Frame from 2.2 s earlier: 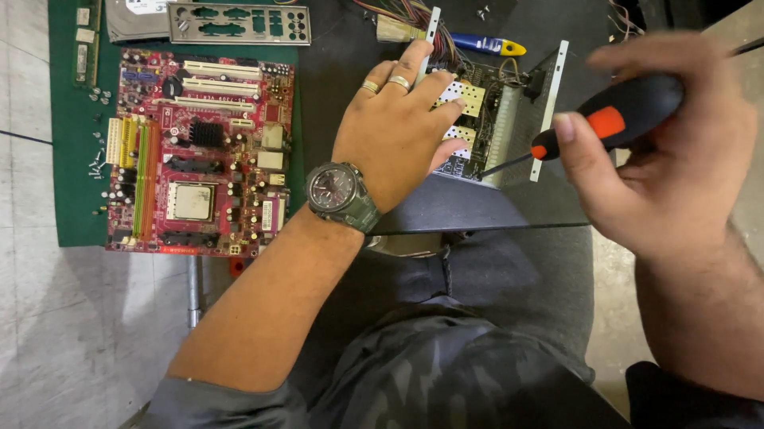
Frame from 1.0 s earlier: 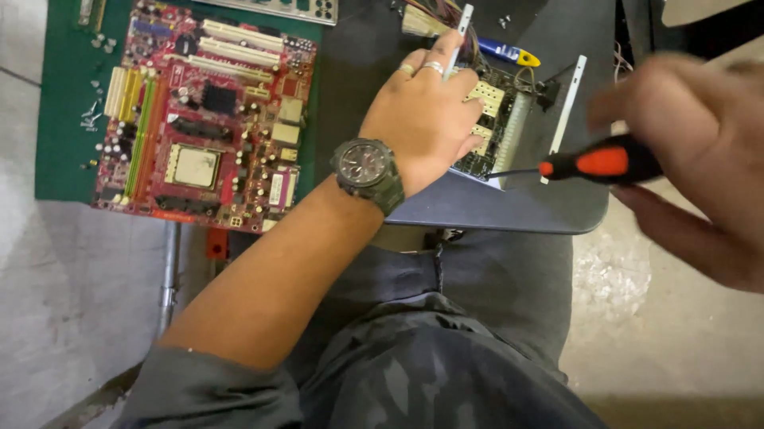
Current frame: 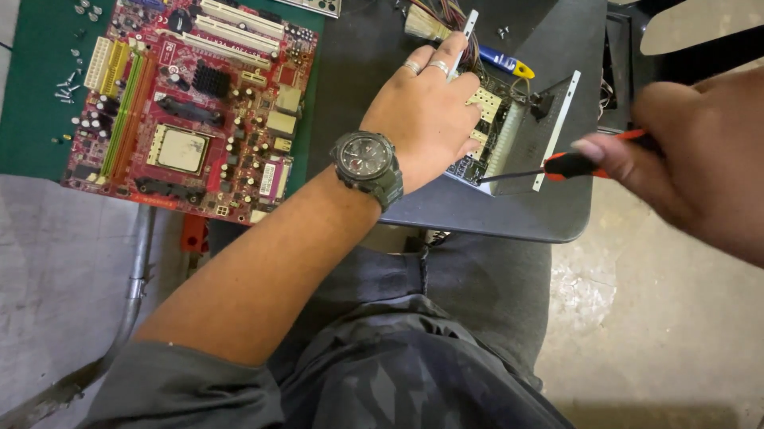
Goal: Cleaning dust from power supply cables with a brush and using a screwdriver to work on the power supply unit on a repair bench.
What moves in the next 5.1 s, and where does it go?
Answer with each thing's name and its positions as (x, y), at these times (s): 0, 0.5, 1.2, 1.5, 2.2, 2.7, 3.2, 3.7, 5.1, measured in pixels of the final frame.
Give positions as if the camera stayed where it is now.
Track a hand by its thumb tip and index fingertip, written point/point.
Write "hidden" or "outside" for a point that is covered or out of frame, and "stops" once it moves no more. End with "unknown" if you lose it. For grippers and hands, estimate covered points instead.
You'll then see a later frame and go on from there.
right hand: (589, 141)/(689, 155) (612, 194)/(619, 105) (569, 199)/(601, 111) (587, 162)/(683, 176) (595, 166)/(643, 129) (588, 174)/(673, 168) (606, 194)/(649, 150) (585, 186)/(630, 134) unknown

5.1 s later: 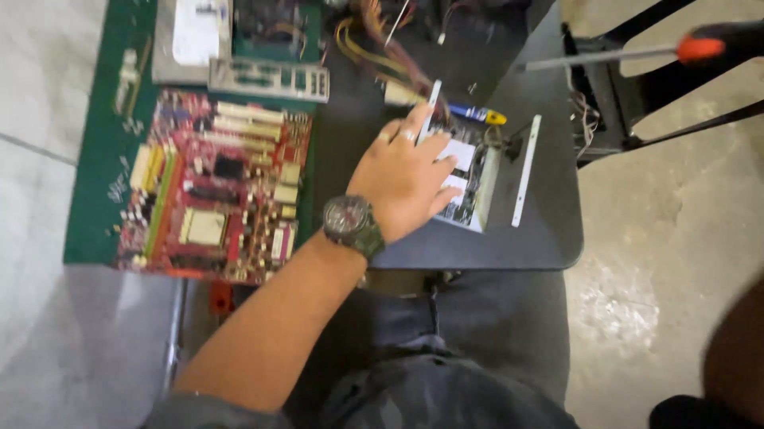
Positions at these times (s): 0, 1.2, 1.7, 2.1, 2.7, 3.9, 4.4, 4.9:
black and orange screwdriver: hidden (651, 85) (635, 137) (638, 136) (648, 136) (638, 156) (636, 160) (677, 139)
small silver screw: hidden (478, 82) (454, 140) (457, 145) (461, 147) (459, 148) (457, 149) (499, 149)
left hand: (459, 189)/(445, 167) (464, 143)/(446, 115) (461, 142)/(454, 141) (462, 147)/(470, 120) (460, 151)/(479, 110) (458, 153)/(464, 126) (453, 153)/(463, 124) (474, 172)/(466, 130)

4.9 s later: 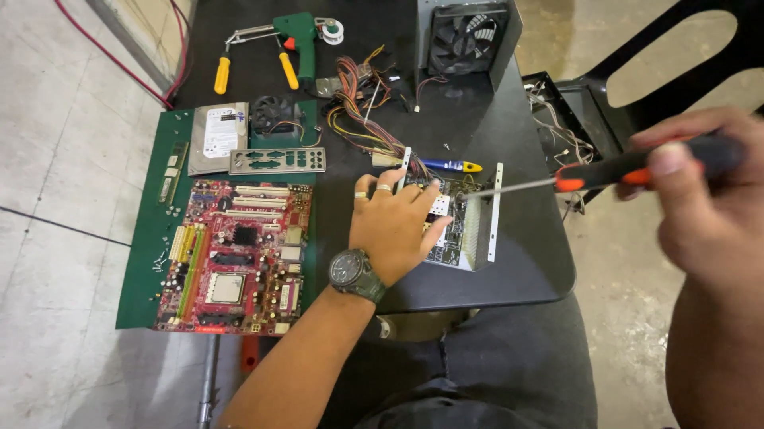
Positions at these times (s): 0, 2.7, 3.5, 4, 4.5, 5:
black and orange screwdriver: (593, 175) (588, 176) (544, 150) (520, 129) (513, 138) (496, 131)
small silver screw: (463, 197) (485, 200) hidden hidden hidden hidden
left hand: (447, 218)/(436, 184) (431, 199)/(434, 189) (432, 210)/(436, 191) (430, 227)/(435, 193) (437, 243)/(429, 194) (437, 249)/(428, 200)
right hand: (657, 144)/(643, 138) (631, 166)/(626, 176) (590, 107)/(576, 126) (529, 121)/(544, 99) (521, 139)/(565, 117) (492, 117)/(559, 87)

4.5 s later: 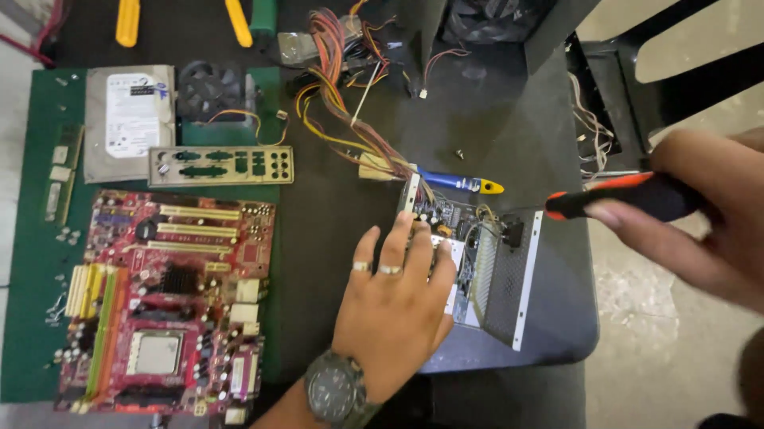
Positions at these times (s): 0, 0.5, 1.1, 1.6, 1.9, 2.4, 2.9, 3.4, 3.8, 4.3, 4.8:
black and orange screwdriver: (585, 203) (559, 187) (557, 215) (552, 216) (555, 218) (566, 209) (567, 209) (568, 201) (559, 207) (560, 198) (561, 204)
left hand: (445, 309)/(443, 250) (444, 314)/(440, 256) (444, 310)/(440, 256) (444, 311)/(439, 264) stops
right hand: (601, 214)/(678, 189) (561, 171)/(682, 140) (586, 231)/(652, 172) (560, 194)/(663, 188) (570, 216)/(659, 178) (570, 184)/(673, 174) (602, 231)/(632, 159) (603, 210)/(671, 160) (593, 216)/(677, 168) (569, 191)/(684, 155) (590, 219)/(629, 160)

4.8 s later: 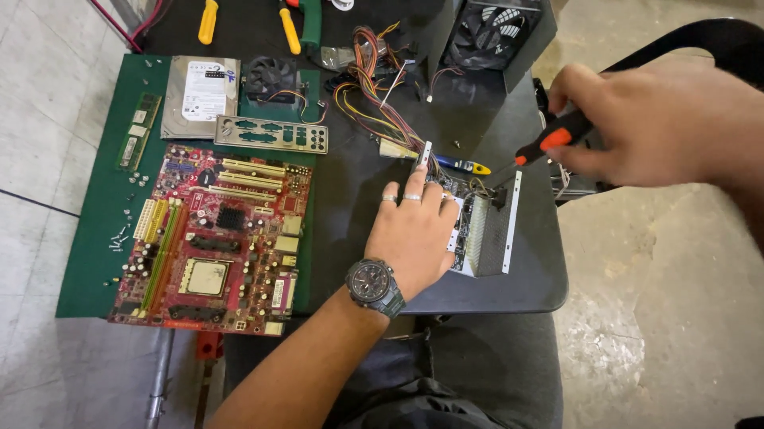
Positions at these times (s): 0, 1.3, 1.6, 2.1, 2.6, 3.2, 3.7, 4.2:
black and orange screwdriver: (537, 147) (539, 148) (538, 142) (530, 104) (532, 105) (530, 113) stops
right hand: (556, 151)/(578, 115) (546, 148)/(570, 118) (543, 139)/(562, 115) (549, 94)/(562, 78) (551, 95)/(565, 78) (546, 105)/(559, 89) stops

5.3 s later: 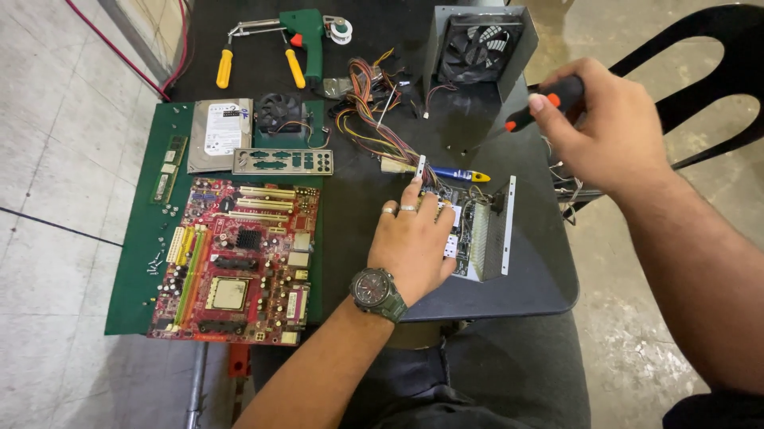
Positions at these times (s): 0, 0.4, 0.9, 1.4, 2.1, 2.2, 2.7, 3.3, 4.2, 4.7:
black and orange screwdriver: (522, 118) (598, 130) (617, 172) (600, 175) (605, 190) (605, 190) (600, 203) (587, 223) (540, 283) (518, 265)
small silver screw: (464, 151) (464, 163) (456, 205) (448, 211) (450, 225) (452, 226) (449, 241) (450, 245) (431, 314) (411, 294)
left hand: (452, 260)/(446, 214) (470, 259)/(454, 206) (451, 220)/(454, 213) (455, 219)/(452, 205) (454, 228)/(446, 233) (451, 231)/(444, 236) (446, 242)/(448, 239) (442, 244)/(436, 256) (425, 321)/(427, 317) (408, 297)/(410, 293)
right hand: (538, 103)/(551, 92) (668, 92)/(668, 94) (709, 141)/(679, 137) (686, 143)/(658, 145) (695, 155)/(663, 152) (698, 156)/(665, 154) (696, 168)/(665, 161) (649, 211)/(638, 186) (576, 275)/(561, 264) (549, 233)/(544, 237)

